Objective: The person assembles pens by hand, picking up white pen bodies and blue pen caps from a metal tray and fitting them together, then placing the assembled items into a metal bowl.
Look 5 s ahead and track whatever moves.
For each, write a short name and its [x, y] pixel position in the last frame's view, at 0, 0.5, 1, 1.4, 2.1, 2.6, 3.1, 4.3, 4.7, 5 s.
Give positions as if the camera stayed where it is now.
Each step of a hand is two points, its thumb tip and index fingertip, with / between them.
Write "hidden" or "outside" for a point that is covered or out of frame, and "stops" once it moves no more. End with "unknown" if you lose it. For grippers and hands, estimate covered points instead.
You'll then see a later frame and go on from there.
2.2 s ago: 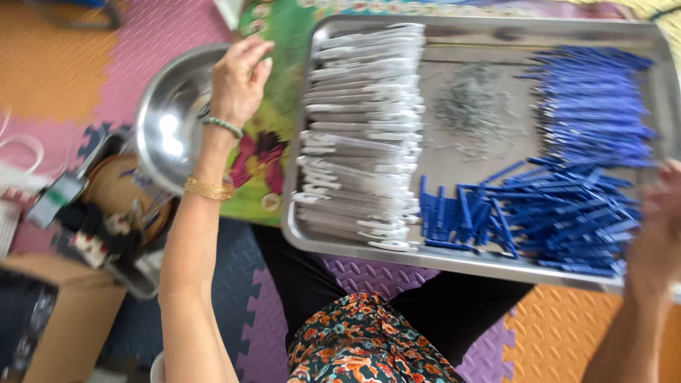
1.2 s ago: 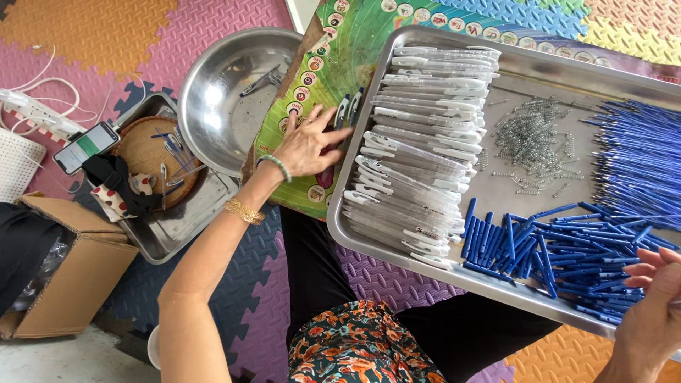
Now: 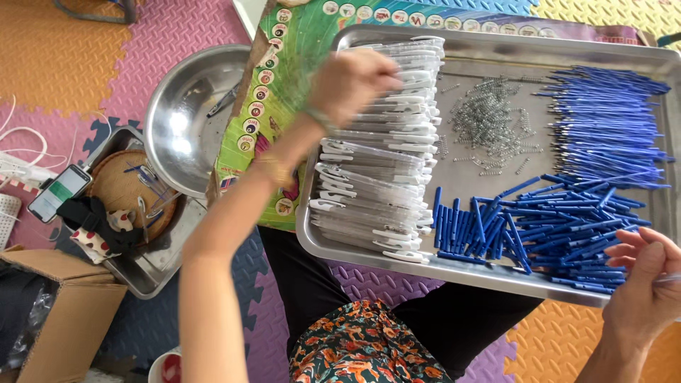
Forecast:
clear pen with blue end: [668, 279] [676, 299] [653, 286] [648, 286] [603, 295] [551, 268] [552, 260] [561, 224] outside [514, 193]
clear pen body with white clip: [300, 132] [299, 126] [298, 120] [290, 133] [408, 210] [431, 224] [433, 226] [429, 265] [424, 274] [417, 262]
white pen body: [398, 70] [380, 53] hidden hidden hidden hidden hidden hidden hidden hidden
blue pen plunger cap: hidden hidden hidden hidden [432, 155] [461, 174] [469, 179] hidden [549, 205] hidden
left hand: [398, 77]/[393, 79] [366, 72]/[382, 65] [296, 157]/[296, 128] [287, 151]/[285, 142] [409, 223]/[428, 192] [434, 235]/[453, 209] [436, 238]/[452, 208] [439, 271]/[468, 234] [436, 280]/[466, 240] [431, 265]/[456, 226]
right hand: [658, 242]/[641, 231] [669, 263]/[650, 250] [640, 249]/[624, 237] [638, 251]/[619, 237] [508, 248]/[512, 240] [465, 227]/[476, 226] [461, 225]/[471, 226] [504, 222]/[476, 223] [610, 187]/[587, 189] [503, 207]/[499, 209]

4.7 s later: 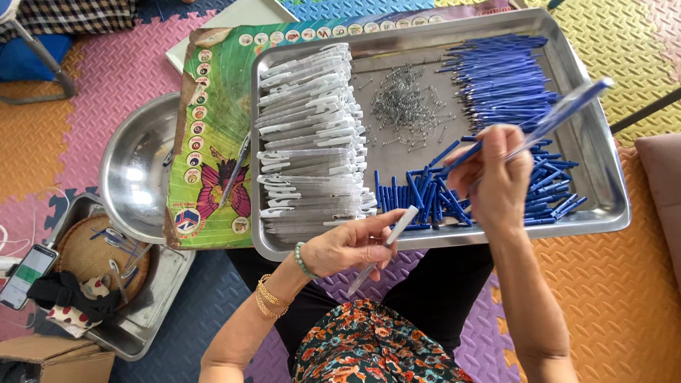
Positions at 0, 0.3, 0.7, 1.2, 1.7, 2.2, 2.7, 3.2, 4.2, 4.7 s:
clear pen with blue end: [555, 118] [440, 159] [471, 144] [488, 144] [553, 131] [568, 129] [590, 99] [576, 109] [610, 184] [607, 183]
clear pen body with white clip: [382, 252] [373, 243] [398, 193] [409, 152] [390, 137] [389, 123] [419, 115] [429, 113] [289, 181] [304, 199]
thin blue ink refill: hidden hidden hidden [436, 164] [464, 151] [476, 149] [524, 129] hidden hidden hidden
left hand: [388, 252]/[407, 210] [379, 240]/[395, 200] [384, 195]/[399, 179] [378, 145]/[390, 147] [387, 141]/[400, 131] [399, 139]/[400, 124] [406, 117]/[408, 124] [416, 125]/[425, 119] [291, 184]/[261, 165] [298, 198]/[275, 174]
right hand: [500, 130]/[485, 137] [434, 173]/[433, 177] [439, 169]/[413, 168] [450, 166]/[436, 159] [500, 157]/[490, 151] [511, 157]/[502, 153] [544, 128]/[534, 127] [567, 123]/[560, 117] [600, 160]/[587, 156] [597, 159]/[584, 156]

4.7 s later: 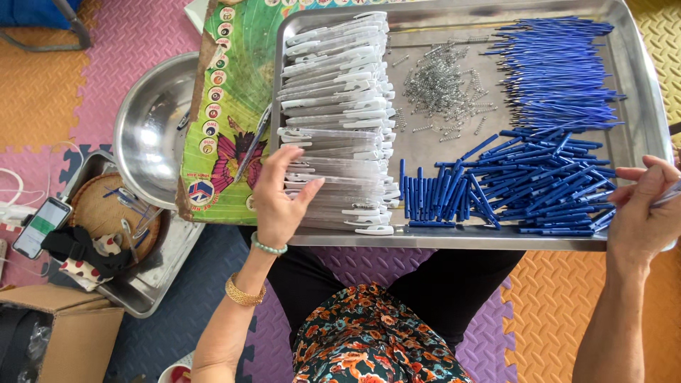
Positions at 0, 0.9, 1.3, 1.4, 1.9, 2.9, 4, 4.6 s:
clear pen with blue end: [666, 196] [675, 178] [671, 177] [668, 177] [653, 199] outside [525, 223] [527, 224]
clear pen body with white clip: [252, 143] [252, 143] [252, 143] [252, 143] [252, 143] [266, 142] [403, 206] [406, 207]
blue pen plunger cap: hidden hidden hidden hidden hidden [286, 113] [440, 147] [438, 150]
left hand: [322, 178]/[300, 149] [328, 187]/[298, 142] [325, 184]/[312, 154] [324, 181]/[307, 150] [261, 137]/[238, 119] [276, 150]/[281, 125] [408, 179]/[435, 173] [410, 187]/[429, 171]
right hand: [660, 168]/[643, 163] [652, 165]/[636, 162] [648, 165]/[628, 164] [648, 165]/[630, 163] [645, 167]/[630, 163] [624, 194]/[582, 195] [435, 199]/[444, 197] [436, 197]/[445, 196]

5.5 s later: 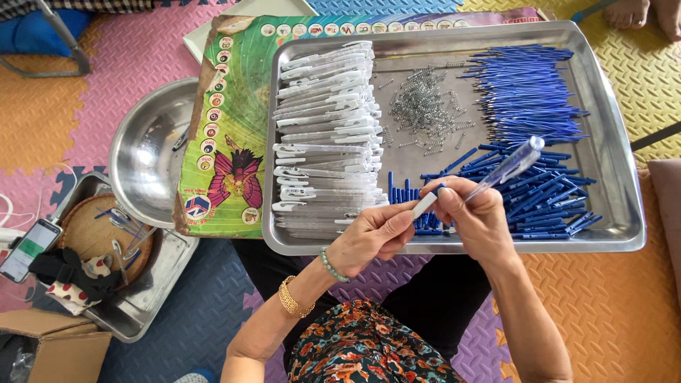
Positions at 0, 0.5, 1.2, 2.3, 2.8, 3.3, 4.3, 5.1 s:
clear pen with blue end: [502, 172] [559, 115] [508, 158] [477, 125] [558, 93] [589, 91] [608, 186] [614, 217]
clear pen body with white clip: [415, 213] [419, 223] [407, 220] [394, 95] [376, 76] [382, 70] [310, 39] [325, 52]
blue pen plunger cap: [439, 188] [482, 172] hidden hidden hidden hidden hidden hidden
left hand: [407, 213]/[425, 198] [412, 225]/[431, 203] [402, 218]/[421, 200] [439, 123]/[434, 130] [408, 92]/[383, 91] [388, 76]/[389, 72] [295, 39]/[283, 30] [249, 39]/[258, 24]
right hand: [445, 190]/[426, 190] [521, 142]/[497, 154] [478, 183]/[466, 180] [457, 132]/[440, 135] [513, 121]/[507, 123] [566, 110]/[563, 110] [582, 181]/[573, 174] [583, 196]/[569, 188]

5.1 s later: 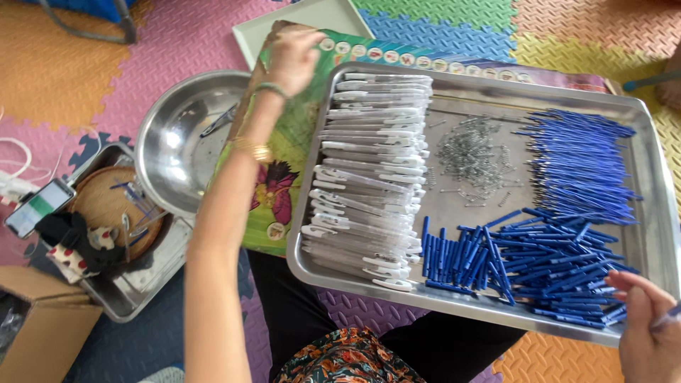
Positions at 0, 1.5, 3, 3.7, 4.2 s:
clear pen with blue end: [666, 317] [584, 305] [614, 328] [618, 335] [580, 323]
clear pen body with white clip: hidden hidden [270, 152] [288, 143] [345, 195]
left hand: [313, 50]/[326, 37] [310, 200]/[320, 165] [294, 220]/[305, 182] [269, 158]/[271, 154] [346, 201]/[358, 191]
right hand: [635, 286]/[619, 273] [541, 282]/[534, 275] [564, 299]/[550, 290] [584, 308]/[558, 294] [577, 314]/[522, 299]

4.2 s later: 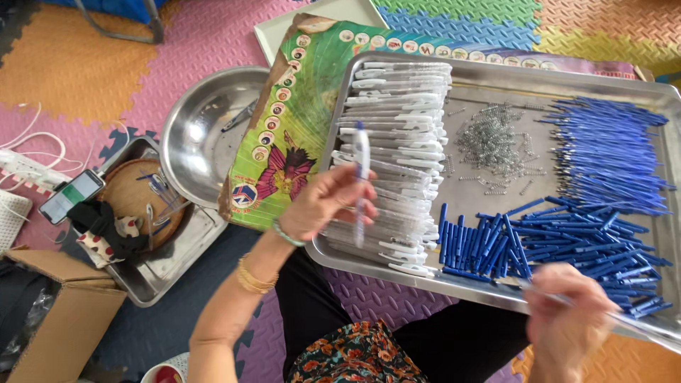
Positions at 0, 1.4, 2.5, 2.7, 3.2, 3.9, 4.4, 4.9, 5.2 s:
clear pen with blue end: [606, 316] [528, 262] [547, 178] [623, 177] [597, 183] [551, 229] [648, 196] outside outside
clear pen body with white clip: [361, 183] [424, 228] [432, 270] [426, 285] [427, 302] [429, 292] [418, 281] [473, 185] [522, 181]
blue pen plunger cap: [360, 126] [450, 178] [479, 222] [526, 208] [517, 222] hidden hidden hidden hidden
thin blue ink refill: hidden hidden hidden [485, 233] [485, 253] [493, 243] [519, 229] [583, 199] [602, 187]
left hand: [362, 189]/[374, 179] [424, 236]/[437, 206] [432, 277]/[462, 239] [424, 294]/[459, 247] [430, 313]/[475, 260] [437, 297]/[476, 248] [428, 285]/[464, 250] [487, 212]/[494, 179] [508, 190]/[511, 186]
right hand: [602, 306]/[543, 292] [444, 226]/[456, 226] [499, 192]/[478, 213] [566, 175]/[550, 193] [540, 192]/[528, 204] [517, 244]/[501, 230] [579, 206]/[569, 216] [624, 185]/[612, 198] [653, 175]/[639, 190]

